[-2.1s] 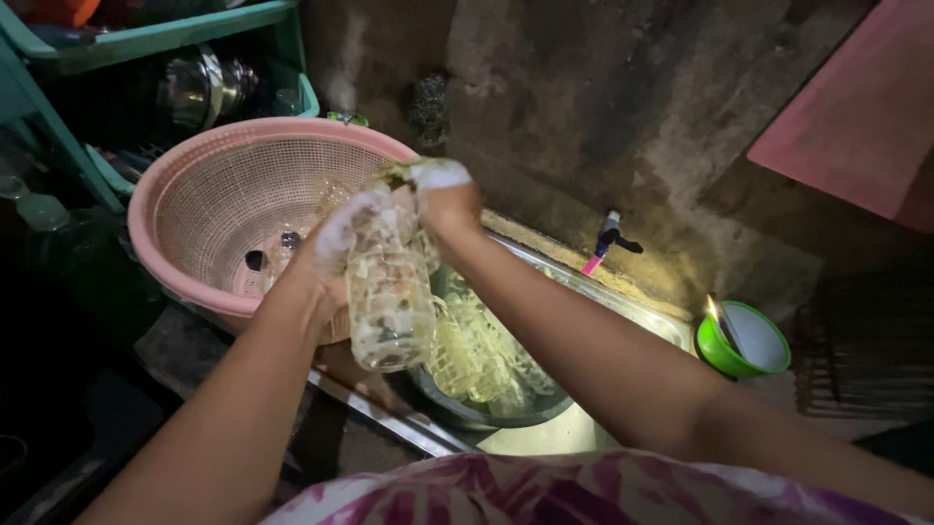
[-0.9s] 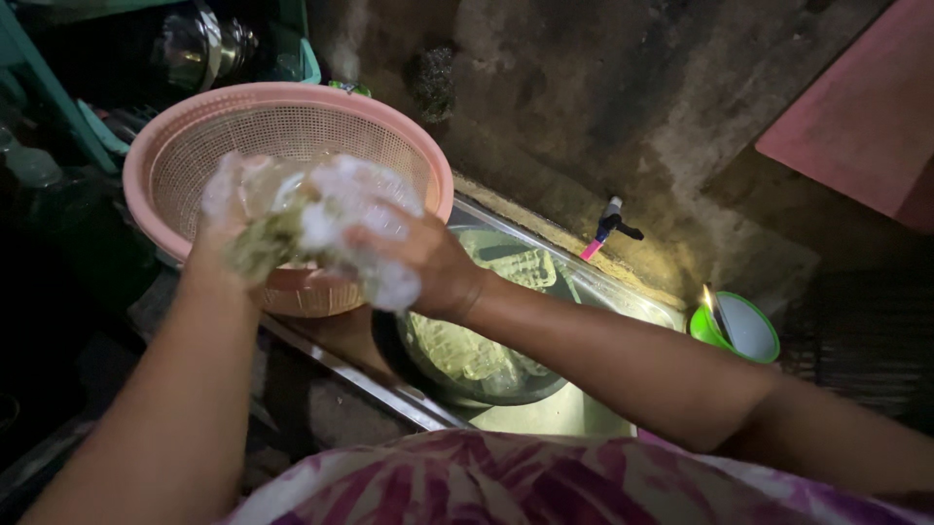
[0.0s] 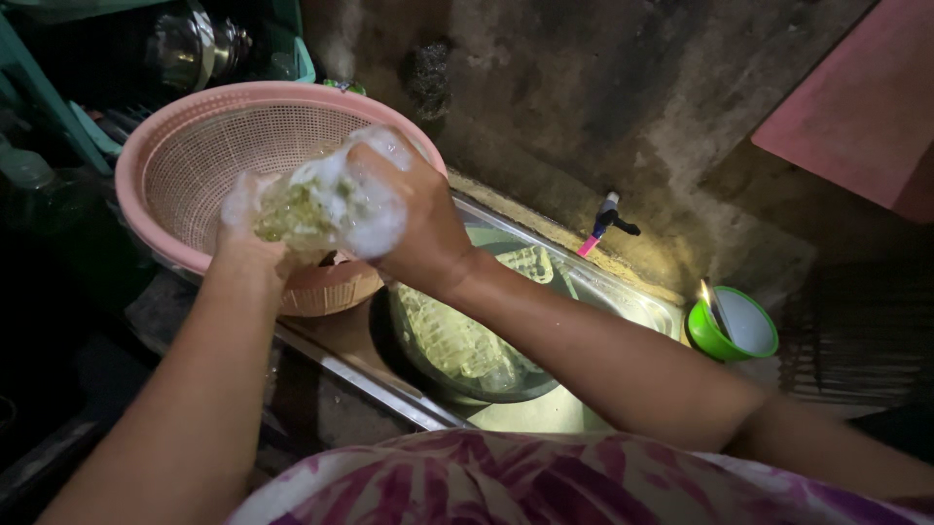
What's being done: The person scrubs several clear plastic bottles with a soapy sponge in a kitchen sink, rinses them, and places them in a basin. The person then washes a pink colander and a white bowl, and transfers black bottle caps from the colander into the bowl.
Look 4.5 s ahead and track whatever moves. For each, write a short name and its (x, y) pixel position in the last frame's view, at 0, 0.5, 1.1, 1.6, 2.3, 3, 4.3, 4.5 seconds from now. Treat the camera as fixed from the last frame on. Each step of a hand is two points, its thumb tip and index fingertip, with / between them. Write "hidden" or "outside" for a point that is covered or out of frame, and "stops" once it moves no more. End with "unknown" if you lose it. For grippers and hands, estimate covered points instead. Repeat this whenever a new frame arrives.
clear ribbed plastic bottle: (296, 211) (315, 225) (318, 240) (446, 269) (472, 314) (470, 313) (447, 328) (447, 328)
soapy yellow-green scrubbing sponge: (311, 207) (328, 173) (359, 242) (406, 173) (455, 249) (461, 251) (462, 241) (483, 316)
pink plastic colander: (280, 193) (280, 193) (280, 193) (280, 193) (280, 193) (280, 193) (274, 168) (265, 168)
left hand: (260, 156)/(308, 155) (264, 158)/(313, 156) (252, 145)/(309, 146) (403, 195)/(427, 210) (474, 286)/(469, 271) (454, 266)/(444, 248) (348, 215)/(336, 213) (370, 234)/(354, 225)
right hand: (318, 210)/(329, 169) (327, 206)/(339, 148) (358, 194)/(342, 206) (404, 186)/(404, 172) (457, 258)/(456, 237) (469, 253)/(466, 233) (448, 216)/(453, 214) (457, 286)/(463, 280)

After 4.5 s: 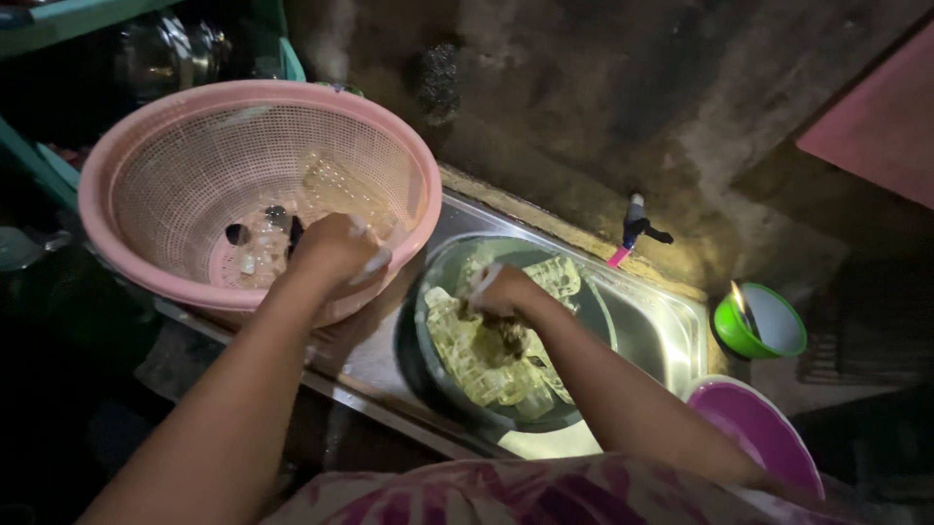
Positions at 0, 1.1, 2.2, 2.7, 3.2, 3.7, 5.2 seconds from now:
clear plastic bottle with label remnant: (267, 245) (267, 245) (267, 245) (267, 245) (292, 220) (254, 77) (386, 288)
soapy yellow-green scrubbing sponge: (496, 328) (475, 330) (475, 330) (475, 330) (475, 330) (475, 330) (449, 323)
pink plastic colander: (261, 198) (262, 204) (300, 208) (313, 234) (302, 216) (263, 212) (263, 212)
left hand: (377, 259)/(359, 249) (298, 212)/(252, 144) (300, 182)/(271, 168) (305, 190)/(287, 204) (281, 143)/(304, 180) (207, 20)/(281, 50) (377, 241)/(392, 231)
right hand: (470, 307)/(476, 299) (347, 193)/(355, 128) (300, 168)/(316, 138) (332, 231)/(307, 218) (284, 194)/(288, 204) (260, 101)/(257, 34) (430, 355)/(429, 267)

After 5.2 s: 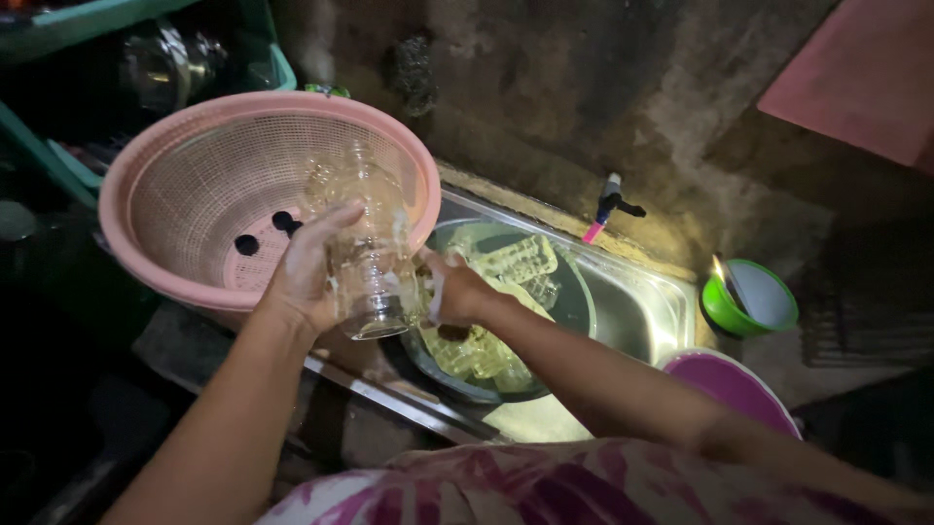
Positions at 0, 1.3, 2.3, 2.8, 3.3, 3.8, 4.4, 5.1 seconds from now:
clear plastic bottle with label remnant: (368, 248) (417, 260) (328, 278) (335, 262) (337, 262) (345, 260) stops
soapy yellow-green scrubbing sponge: (442, 303) (424, 179) (278, 106) (312, 91) (323, 91) (334, 100) (340, 110) (349, 121)
left hand: (357, 205)/(372, 198) (374, 199)/(417, 195) (331, 252)/(370, 231) (390, 237)/(356, 201) (385, 232)/(362, 210) (401, 243)/(355, 200) (405, 251)/(348, 201) (393, 233)/(339, 180)
right hand: (422, 327)/(416, 242) (419, 207)/(433, 181) (288, 155)/(270, 96) (312, 136)/(313, 114) (317, 125)/(324, 101) (328, 127)/(332, 108) (335, 132)/(338, 120) (324, 94)/(349, 132)

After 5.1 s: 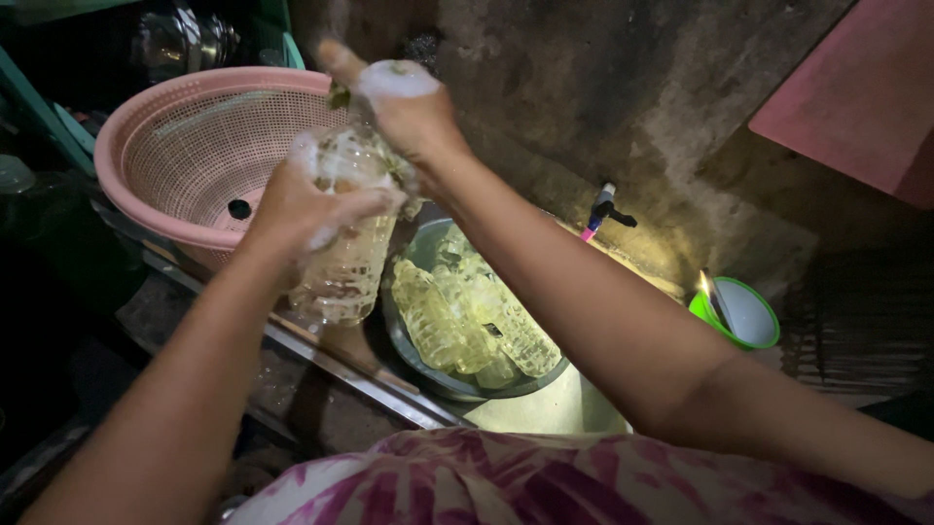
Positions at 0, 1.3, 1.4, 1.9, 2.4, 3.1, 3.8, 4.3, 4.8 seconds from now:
clear plastic bottle with label remnant: (347, 226) (329, 187) (312, 185) (328, 176) (363, 217) (364, 226) (360, 234) (344, 241) (339, 219)
soapy yellow-green scrubbing sponge: (358, 99) (337, 97) (325, 124) (355, 104) (356, 71) (346, 80) (361, 92) (337, 88) (338, 125)
left hand: (394, 201)/(345, 150) (293, 101)/(323, 106) (274, 95)/(320, 113) (302, 87)/(321, 92) (359, 165)/(389, 163) (383, 178)/(397, 172) (382, 169)/(397, 164) (357, 173)/(398, 176) (317, 115)/(334, 125)
right hand: (336, 64)/(358, 105) (320, 106)/(314, 82) (316, 150)/(323, 118) (327, 87)/(326, 67) (317, 82)/(329, 68) (349, 95)/(340, 89) (346, 95)/(337, 83) (327, 103)/(320, 89) (326, 107)/(325, 136)

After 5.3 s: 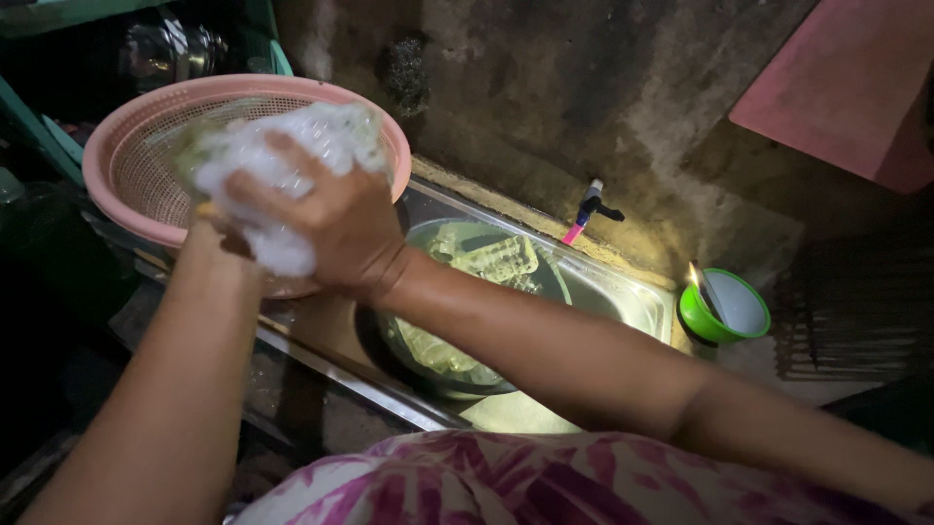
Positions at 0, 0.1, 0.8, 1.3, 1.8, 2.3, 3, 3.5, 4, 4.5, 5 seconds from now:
clear plastic bottle with label remnant: (255, 168) (263, 168) (286, 150) (287, 157) (330, 165) (420, 224) (506, 258) (492, 251) stops
soapy yellow-green scrubbing sponge: (270, 157) (285, 143) (294, 176) (309, 159) (384, 129) (440, 201) (537, 251) (549, 289) (557, 291) (528, 273) (532, 284)
left hand: (258, 108)/(290, 117) (266, 104)/(297, 115) (235, 97)/(274, 104) (246, 104)/(288, 108) (294, 138)/(322, 142) (410, 218)/(435, 210) (508, 233)/(534, 241) (535, 305)/(525, 301) (505, 311)/(496, 303) (486, 305)/(478, 303) (472, 321)/(443, 287)
right hand: (217, 235)/(220, 173) (236, 204)/(243, 144) (300, 242)/(301, 188) (308, 222)/(313, 175) (389, 116)/(394, 93) (436, 238)/(430, 176) (530, 270)/(525, 234) (527, 288)/(532, 279) (548, 271)/(556, 254) (522, 273)/(522, 246) (524, 288)/(513, 250)

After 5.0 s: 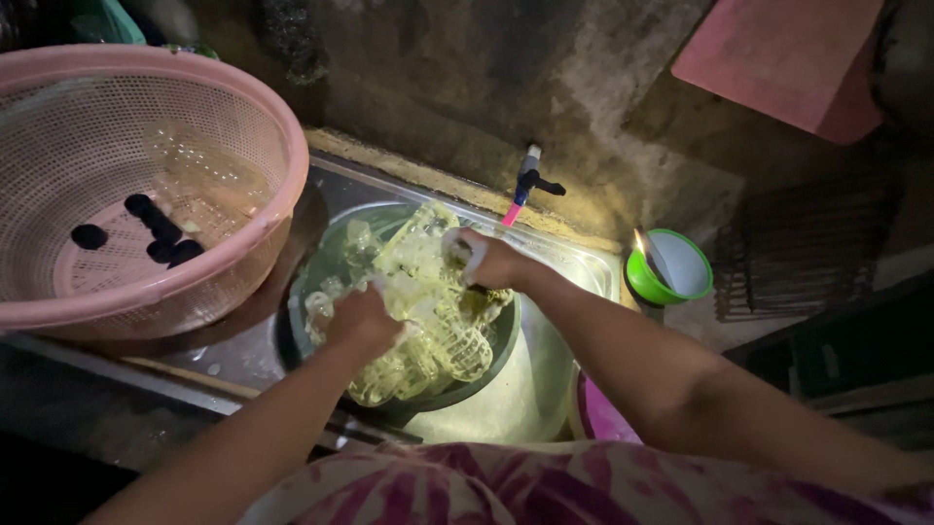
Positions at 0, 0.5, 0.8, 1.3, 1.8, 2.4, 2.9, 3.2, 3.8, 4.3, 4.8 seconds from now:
soapy yellow-green scrubbing sponge: (470, 277) (467, 270) (465, 260) (476, 276) (472, 263) (470, 261) (452, 241) (406, 215) (265, 214) (351, 240) (397, 312)
pink plastic colander: (117, 190) (117, 190) (117, 190) (117, 190) (117, 190) (117, 190) (117, 190) (117, 190) (75, 200) (113, 197) (102, 204)
left hand: (407, 327)/(372, 293) (408, 324)/(379, 285) (404, 325)/(380, 282) (416, 268)/(408, 241) (352, 255)/(353, 255) (329, 272)/(328, 265) (356, 245)/(344, 244) (332, 197)/(325, 185) (163, 211)/(148, 203) (208, 230)/(195, 222) (222, 228)/(214, 218)
right hand: (462, 283)/(447, 242) (463, 274)/(445, 225) (458, 263)/(444, 217) (469, 265)/(464, 239) (456, 255)/(453, 213) (456, 252)/(453, 210) (444, 227)/(439, 196) (403, 182)/(397, 163) (250, 225)/(235, 179) (331, 202)/(335, 202) (387, 280)/(391, 285)

